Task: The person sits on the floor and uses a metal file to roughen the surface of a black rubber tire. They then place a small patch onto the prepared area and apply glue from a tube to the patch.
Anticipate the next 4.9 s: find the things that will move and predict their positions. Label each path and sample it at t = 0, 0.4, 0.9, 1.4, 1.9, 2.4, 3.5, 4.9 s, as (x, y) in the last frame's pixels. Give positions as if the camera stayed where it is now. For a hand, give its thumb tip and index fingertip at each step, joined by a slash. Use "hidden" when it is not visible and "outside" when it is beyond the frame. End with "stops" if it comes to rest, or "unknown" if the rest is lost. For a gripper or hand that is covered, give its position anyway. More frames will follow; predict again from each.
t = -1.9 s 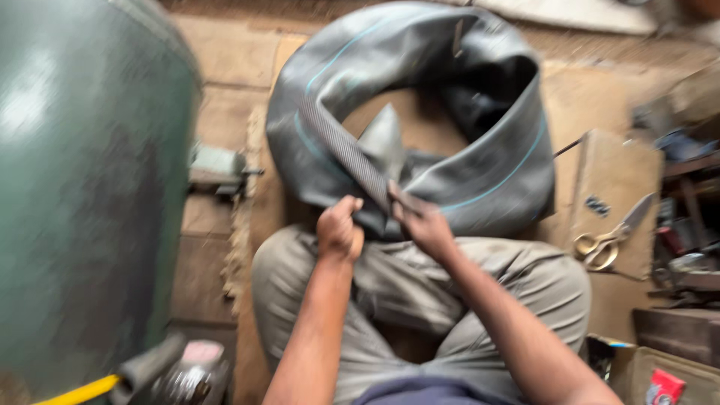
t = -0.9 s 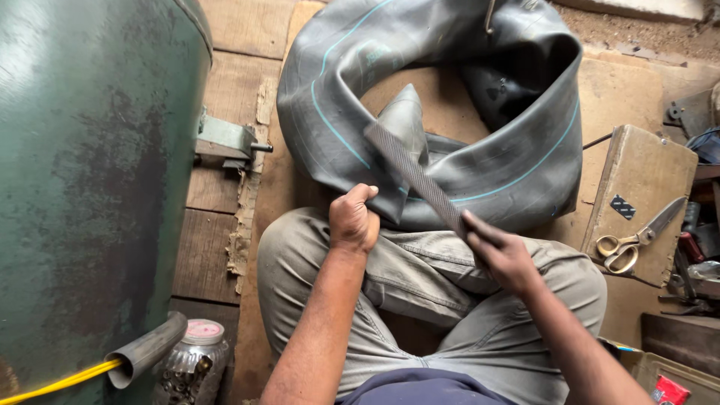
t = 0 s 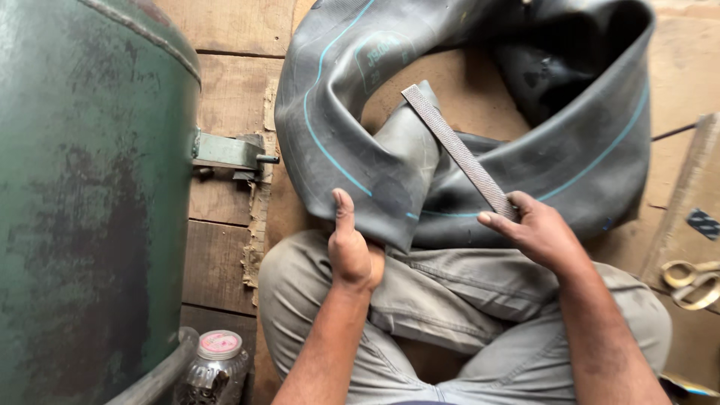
black rubber inner tube: (461, 118) (470, 121) (467, 121) (467, 111) (464, 113) (462, 122) (465, 128) (471, 130)
flat metal file: (465, 161) (481, 154) (462, 157) (466, 147) (472, 155) stops
small black and silver patch: (703, 224) (703, 224) (703, 224) (703, 224) hidden hidden (461, 180) (399, 197)
left hand: (337, 195)/(361, 177) (326, 206)/(346, 185) (325, 199)/(347, 177) (322, 176)/(349, 165) (324, 177)/(347, 150) (338, 181)/(358, 157) (352, 194)/(364, 174) (350, 200)/(363, 179)
right hand: (485, 216)/(504, 214) (504, 217)/(521, 212) (496, 213)/(503, 190) (501, 184)/(509, 174) (644, 184)/(706, 179) (676, 197)/(679, 194) (470, 180)/(465, 183) (419, 202)/(424, 182)

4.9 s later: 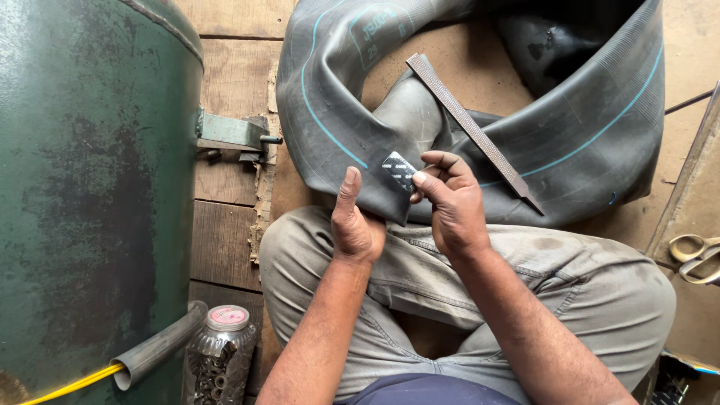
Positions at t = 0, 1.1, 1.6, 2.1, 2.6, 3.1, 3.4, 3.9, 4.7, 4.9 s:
black rubber inner tube: (470, 101) (469, 106) (469, 107) (470, 106) (464, 100) (453, 91) (453, 86) (461, 107) (495, 91) (495, 91)
small black and silver patch: (399, 171) (387, 174) (385, 174) (385, 174) (399, 168) outside (714, 164) stops
red and silver glue tube: outside outside outside outside outside outside outside outside (548, 192) (495, 194)
left hand: (349, 173)/(365, 155) (378, 172)/(381, 167) (377, 169)/(371, 160) (376, 169)/(377, 165) (339, 164)/(365, 154) (336, 156)/(356, 148) (336, 156)/(350, 142) (339, 169)/(346, 149) (463, 229)/(459, 192) (448, 218)/(449, 203)
right hand: (419, 176)/(424, 156) (405, 178)/(412, 160) (438, 160)/(443, 149) (401, 181)/(404, 172) (416, 172)/(420, 166) outside outside outside (594, 178)/(570, 175) (532, 174)/(506, 177)

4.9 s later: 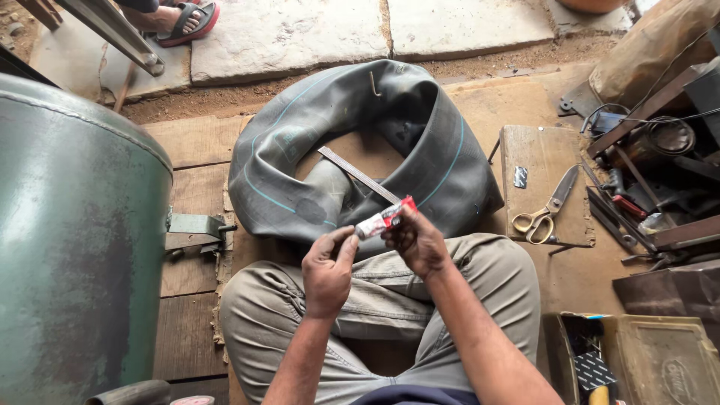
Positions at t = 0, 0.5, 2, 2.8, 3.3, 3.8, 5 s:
red and silver glue tube: (385, 218) (384, 224) (387, 209) (390, 210) (400, 206) (399, 211) (620, 322)
roller tool with yellow wooden handle: (599, 396) hidden hidden hidden hidden hidden outside
left hand: (355, 238)/(355, 229) (355, 243)/(353, 237) (359, 206)/(358, 209) (359, 192)/(364, 219) (341, 193)/(351, 215) (343, 220)/(347, 211) (615, 340)/(600, 314)
right hand: (409, 204)/(396, 212) (416, 206)/(405, 215) (418, 198)/(405, 203) (419, 200)/(404, 204) (426, 199)/(413, 204) (422, 203)/(410, 209) (609, 401)/outside

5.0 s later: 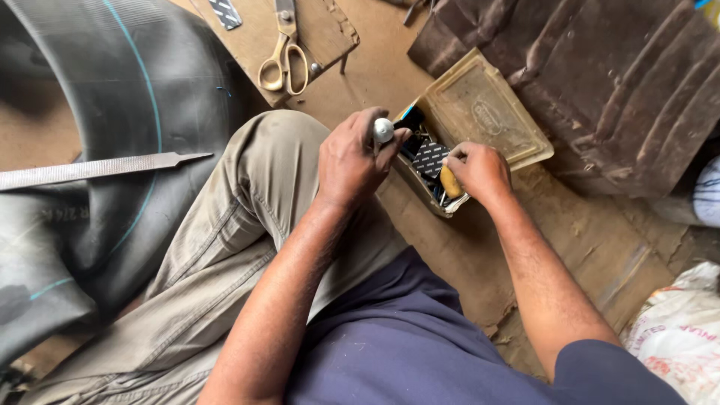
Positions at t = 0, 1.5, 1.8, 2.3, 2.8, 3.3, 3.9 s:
red and silver glue tube: (382, 132) (379, 140) (383, 146) (383, 146) (381, 143) (326, 142) (151, 262)
roller tool with yellow wooden handle: (450, 180) (460, 127) stops
thin metal pick: hidden hidden hidden hidden hidden (448, 110) (222, 193)
left hand: (404, 134)/(382, 116) (404, 142)/(382, 122) (405, 148)/(384, 138) (405, 148)/(384, 138) (404, 145)/(382, 133) (364, 135)/(340, 128) (172, 240)/(149, 249)
right hand: (446, 159)/(453, 159) (466, 149)/(479, 135) (428, 174)/(426, 165) (428, 143)/(424, 146) (424, 139)/(430, 138) (453, 98)/(446, 104) (216, 167)/(197, 157)

